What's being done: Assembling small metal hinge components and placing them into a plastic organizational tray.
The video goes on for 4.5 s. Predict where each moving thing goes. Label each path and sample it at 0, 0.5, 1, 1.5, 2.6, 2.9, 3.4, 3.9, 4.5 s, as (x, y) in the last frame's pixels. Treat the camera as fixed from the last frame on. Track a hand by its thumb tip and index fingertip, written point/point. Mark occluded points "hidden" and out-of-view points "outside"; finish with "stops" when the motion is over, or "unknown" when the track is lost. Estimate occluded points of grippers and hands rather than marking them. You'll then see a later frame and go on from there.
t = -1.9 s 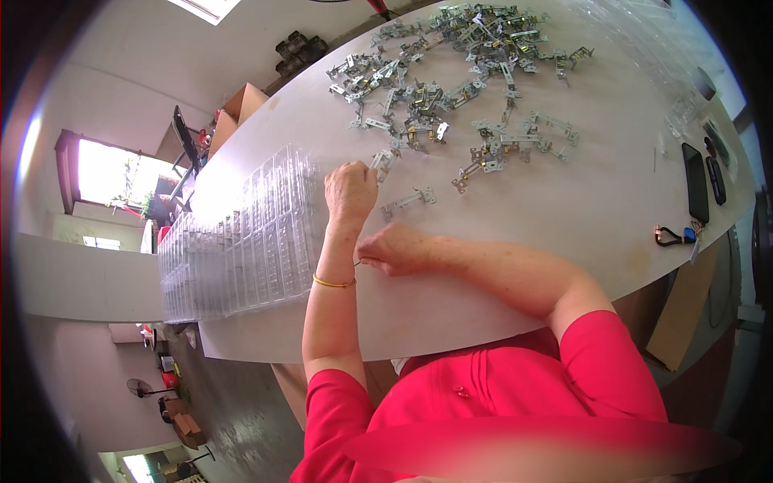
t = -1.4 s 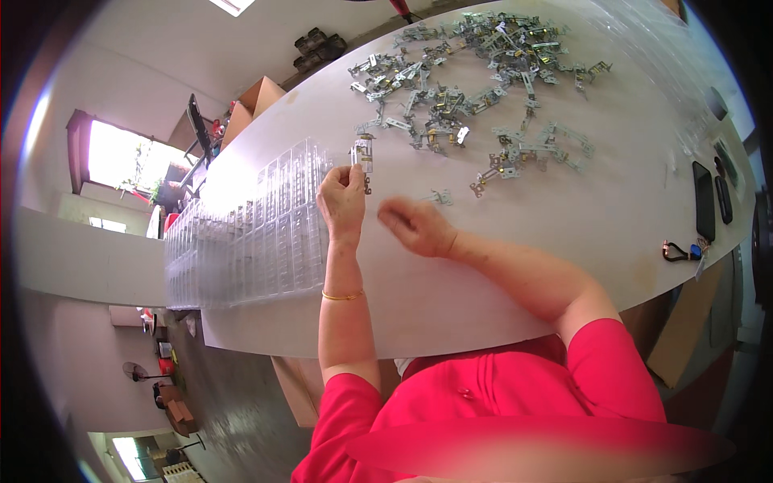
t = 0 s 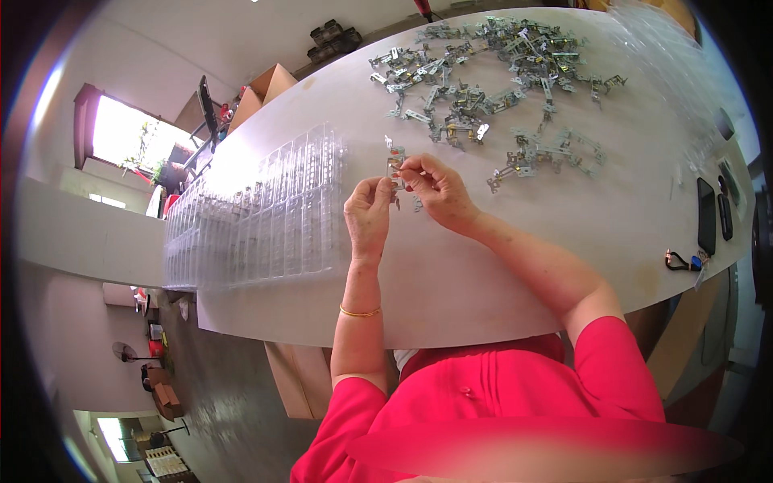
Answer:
small metal hinge bracket: (396, 162) (408, 155) (418, 239) (418, 239) (399, 211) (401, 208) (405, 202) (423, 200) (409, 207)
small metal hinge bracket: (394, 180) (379, 170) (385, 162) (408, 163) stops
thin metal pin tool: (400, 170) (400, 169) (419, 135) (404, 157) (419, 172) (423, 184) (428, 186) (427, 189) (437, 178)
left hand: (388, 178)/(391, 180) (383, 182)/(378, 184) (385, 172)/(382, 177) (401, 207)/(389, 203) (396, 185)/(407, 195) (395, 187)/(406, 196) (401, 189)/(410, 201) (418, 197)/(421, 208) (404, 190)/(416, 204)
right hand: (404, 174)/(404, 172) (408, 174)/(411, 169) (423, 142)/(423, 147) (417, 160)/(417, 162) (429, 177)/(433, 178) (433, 190)/(436, 190) (437, 190)/(441, 192) (436, 197)/(438, 190) (445, 185)/(447, 187)

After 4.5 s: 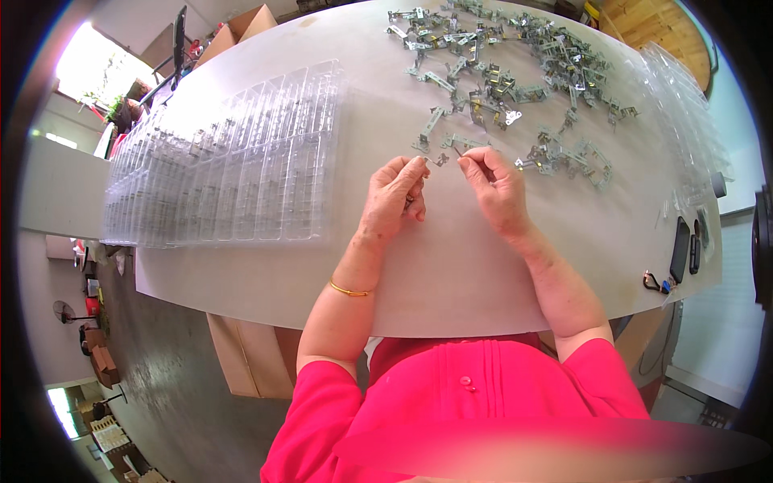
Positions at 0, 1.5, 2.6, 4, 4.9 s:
small metal hinge bracket: (419, 176) (441, 187) (443, 160) (431, 175) (421, 177)
thin metal pin tool: (458, 152) (455, 168) (474, 143) (441, 163) (445, 159)
left hand: (418, 157)/(425, 174) (446, 179)/(439, 194) (422, 164)/(435, 142) (439, 175)/(433, 185) (420, 159)/(428, 179)
right hand: (464, 162)/(465, 164) (462, 173)/(454, 176) (481, 150)/(472, 149) (452, 174)/(451, 164) (453, 168)/(454, 171)

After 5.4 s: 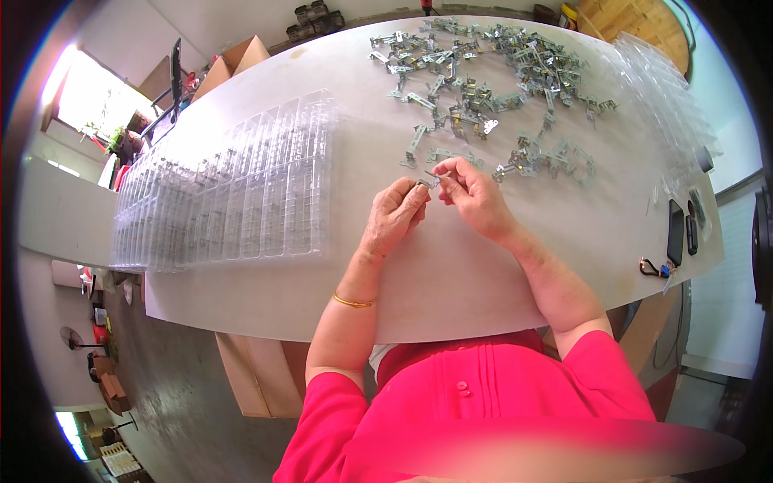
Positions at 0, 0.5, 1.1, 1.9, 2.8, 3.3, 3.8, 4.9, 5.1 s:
small metal hinge bracket: (422, 187) (432, 201) (431, 183) (421, 178) (441, 174) (437, 184) (372, 180) (222, 219) (222, 220)
thin metal pin tool: (432, 175) (431, 173) (445, 157) (430, 170) (452, 152) (453, 152) (448, 159) (432, 177) (430, 178)
left hand: (421, 186)/(425, 203) (441, 201)/(426, 205) (423, 191)/(422, 183) (425, 187)/(416, 178) (436, 188)/(437, 191) (443, 194)/(428, 185) (385, 164)/(376, 161) (221, 221)/(218, 226) (223, 224)/(221, 228)
right hand: (441, 179)/(438, 176) (435, 183)/(431, 181) (451, 164)/(445, 165) (443, 179)/(439, 171) (460, 158)/(454, 156) (459, 157)/(452, 157) (453, 165)/(447, 165) (438, 180)/(437, 181) (438, 181)/(436, 182)

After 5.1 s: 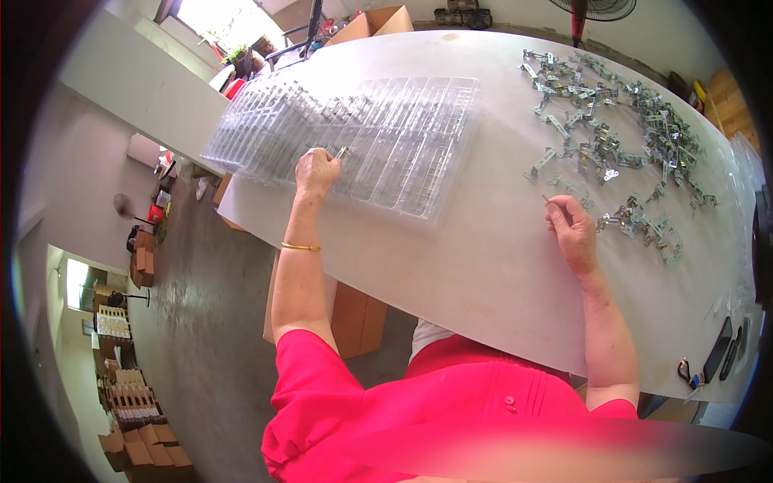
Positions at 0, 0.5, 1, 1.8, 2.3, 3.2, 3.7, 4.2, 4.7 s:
thin metal pin tool: (545, 199) (548, 194) (565, 188) hidden hidden hidden hidden hidden hidden
left hand: (336, 161)/(332, 164) (388, 137)/(383, 143) (562, 189)/(562, 190) (545, 189)/(541, 198) (545, 198)/(544, 207) (546, 195)/(544, 203) (545, 195)/(542, 204) stops
right hand: (550, 206)/(547, 206) (552, 202)/(550, 201) (569, 196)/(561, 195) (541, 219)/(543, 208) (538, 223)/(541, 210) (539, 220)/(540, 208) stops

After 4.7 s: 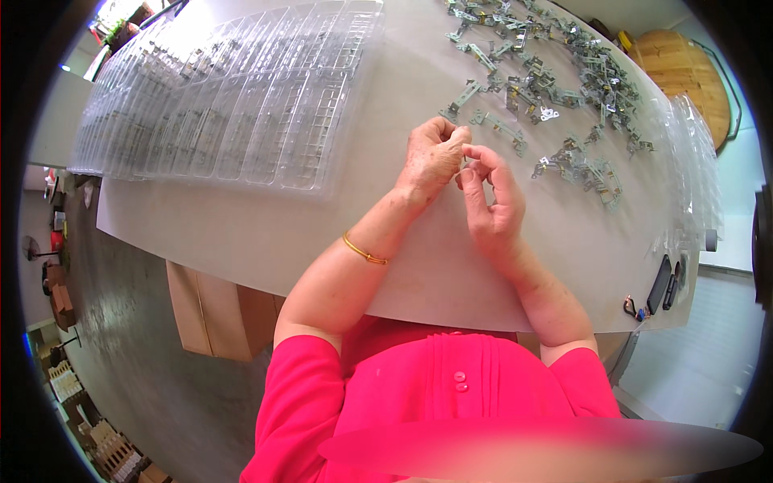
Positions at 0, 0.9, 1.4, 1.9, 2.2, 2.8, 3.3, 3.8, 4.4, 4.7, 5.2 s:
small metal hinge bracket: (463, 98) (463, 98) (463, 98) (463, 98) (463, 98) (463, 98) (463, 98) (463, 98) (469, 90) (451, 79) (470, 128)
thin metal pin tool: hidden hidden hidden hidden hidden hidden hidden (447, 159) (469, 182) (467, 178) (493, 139)
left hand: (466, 130)/(463, 142) (469, 145)/(459, 152) (473, 145)/(465, 153) (469, 146)/(462, 153) (474, 147)/(464, 153) (475, 148)/(466, 154) (480, 131)/(476, 140) (436, 110)/(435, 114) (459, 93)/(451, 80) (443, 83)/(438, 72) (468, 125)/(471, 126)
right hand: (463, 174)/(463, 158) (452, 182)/(447, 167) (475, 169)/(473, 159) (442, 212)/(433, 204) (464, 181)/(473, 171) (484, 158)/(482, 151) (478, 149)/(482, 145) (456, 176)/(455, 169) (473, 194)/(470, 193) (471, 191)/(467, 192) (493, 155)/(491, 154)

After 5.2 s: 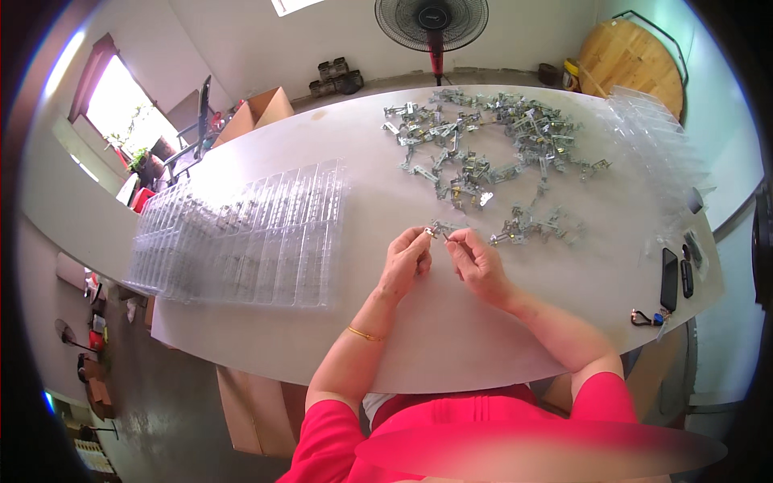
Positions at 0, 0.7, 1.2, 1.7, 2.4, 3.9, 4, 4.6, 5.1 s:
small metal hinge bracket: (428, 235) (425, 237) (423, 238) (434, 250) (419, 234) (434, 251) (436, 253) (426, 250) (430, 233)
thin metal pin tool: (446, 238) (442, 236) (442, 236) (446, 245) (446, 234) (439, 238) (439, 236) (445, 226) (449, 217)
left hand: (427, 234)/(434, 233) (421, 232)/(428, 232) (426, 237)/(428, 231) (441, 250)/(440, 240) (416, 231)/(426, 231) (428, 252)/(428, 249) (428, 253)/(428, 250) (416, 241)/(418, 241) (405, 235)/(422, 222)
right hand: (449, 250)/(449, 249) (448, 246)/(448, 244) (450, 244)/(452, 243) (452, 247)/(451, 243) (452, 242)/(453, 243) (445, 240)/(440, 248) (443, 242)/(440, 248) (435, 255)/(442, 254) (453, 226)/(446, 229)

